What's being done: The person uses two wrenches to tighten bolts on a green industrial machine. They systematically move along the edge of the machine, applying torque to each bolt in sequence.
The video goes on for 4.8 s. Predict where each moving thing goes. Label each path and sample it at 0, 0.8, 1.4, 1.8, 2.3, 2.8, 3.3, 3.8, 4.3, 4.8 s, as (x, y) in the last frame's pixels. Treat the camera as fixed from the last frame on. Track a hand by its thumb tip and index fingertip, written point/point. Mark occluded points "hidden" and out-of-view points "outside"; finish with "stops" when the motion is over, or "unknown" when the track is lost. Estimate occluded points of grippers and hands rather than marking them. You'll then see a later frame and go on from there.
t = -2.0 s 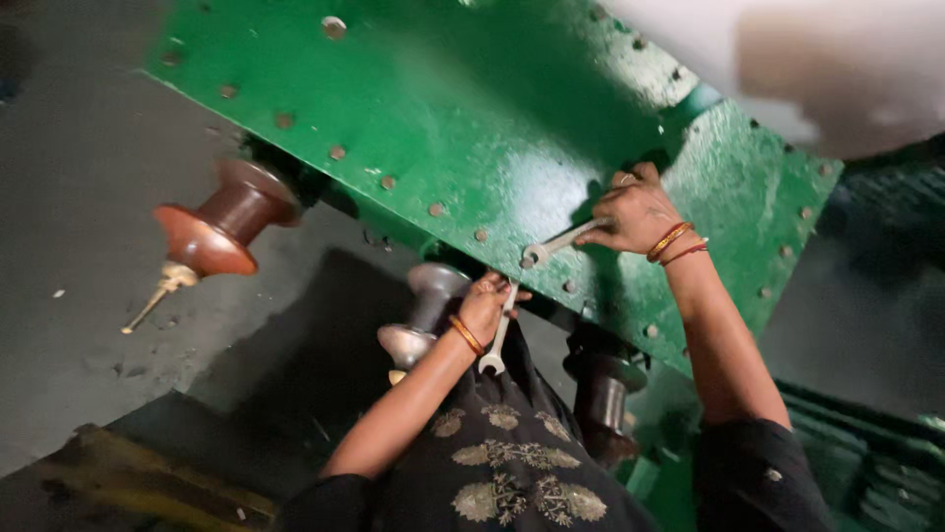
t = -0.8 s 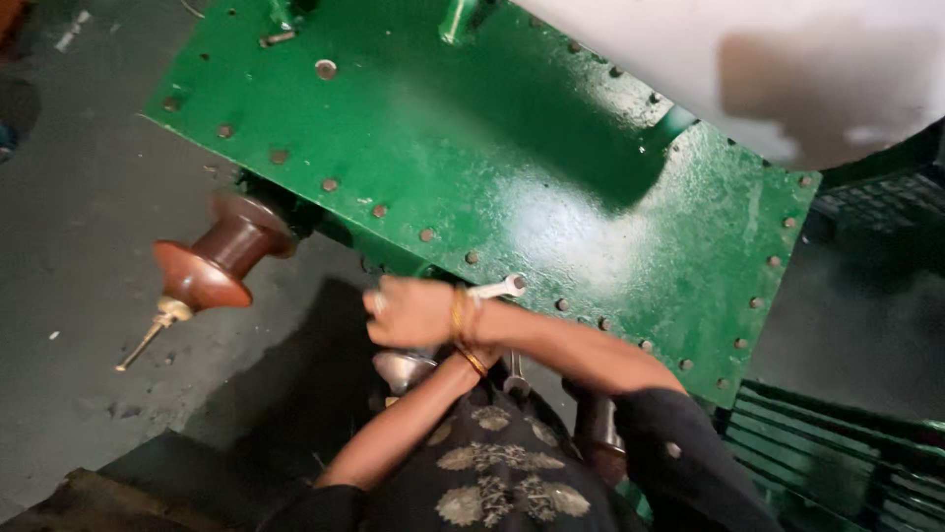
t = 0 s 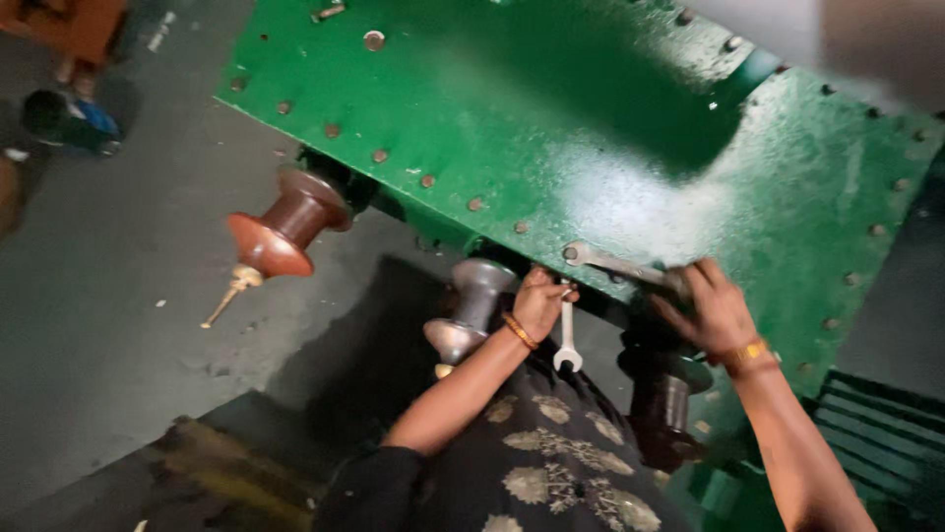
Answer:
long silver open-ended wrench: (626, 269) (540, 224) (606, 302) (535, 267) (623, 230) (551, 303) (587, 200) (598, 300) (551, 285) (629, 232)
silver open-ended wrench: (567, 321) (565, 326) (561, 321) (560, 336) (560, 320) (557, 314) (566, 319) (559, 321) (561, 299) (562, 325)
left hand: (569, 283)/(563, 263) (559, 289)/(558, 265) (529, 255)/(529, 282) (509, 260)/(550, 262) (517, 257)/(544, 270) (506, 256)/(537, 277) (514, 255)/(542, 278) (521, 252)/(533, 276) (534, 252)/(570, 253) (569, 263)/(565, 260)
right hand: (659, 300)/(669, 280) (474, 179)/(477, 170) (635, 352)/(617, 331) (450, 306)/(443, 300) (649, 199)/(665, 195) (535, 367)/(520, 358) (559, 149)/(581, 148) (585, 349)/(616, 326) (538, 317)/(523, 311) (648, 233)/(661, 231)

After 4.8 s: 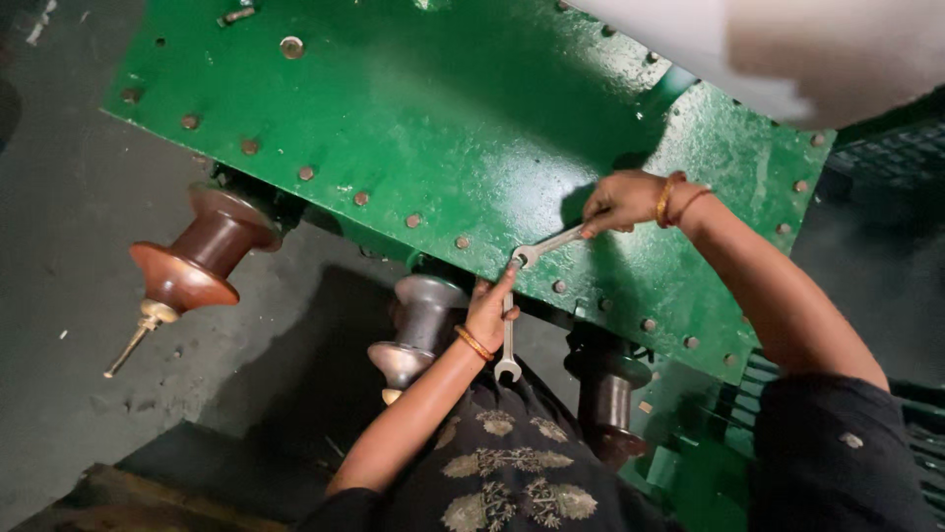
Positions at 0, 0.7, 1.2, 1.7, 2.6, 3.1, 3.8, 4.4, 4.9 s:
long silver open-ended wrench: (567, 236) (563, 272) (551, 293) (549, 237) (544, 230) (545, 288) (559, 253) (552, 258) (549, 287)
silver open-ended wrench: (508, 331) (501, 355) (497, 336) (494, 348) (481, 330) (490, 335) (490, 359) (490, 360) (491, 342)
left hand: (511, 270)/(507, 266) (518, 263)/(516, 272) (494, 261)/(499, 263) (517, 269)/(514, 272) (500, 224)/(494, 230) (518, 232)/(509, 236) (527, 282)/(515, 280) (512, 251)/(497, 242) (519, 238)/(512, 239)
right hand: (584, 237)/(596, 234) (568, 274)/(585, 270) (552, 293)/(561, 295) (555, 240)/(569, 226) (545, 228)/(577, 225) (539, 300)/(568, 320) (564, 261)/(601, 242) (554, 255)/(588, 259) (541, 299)/(572, 314)

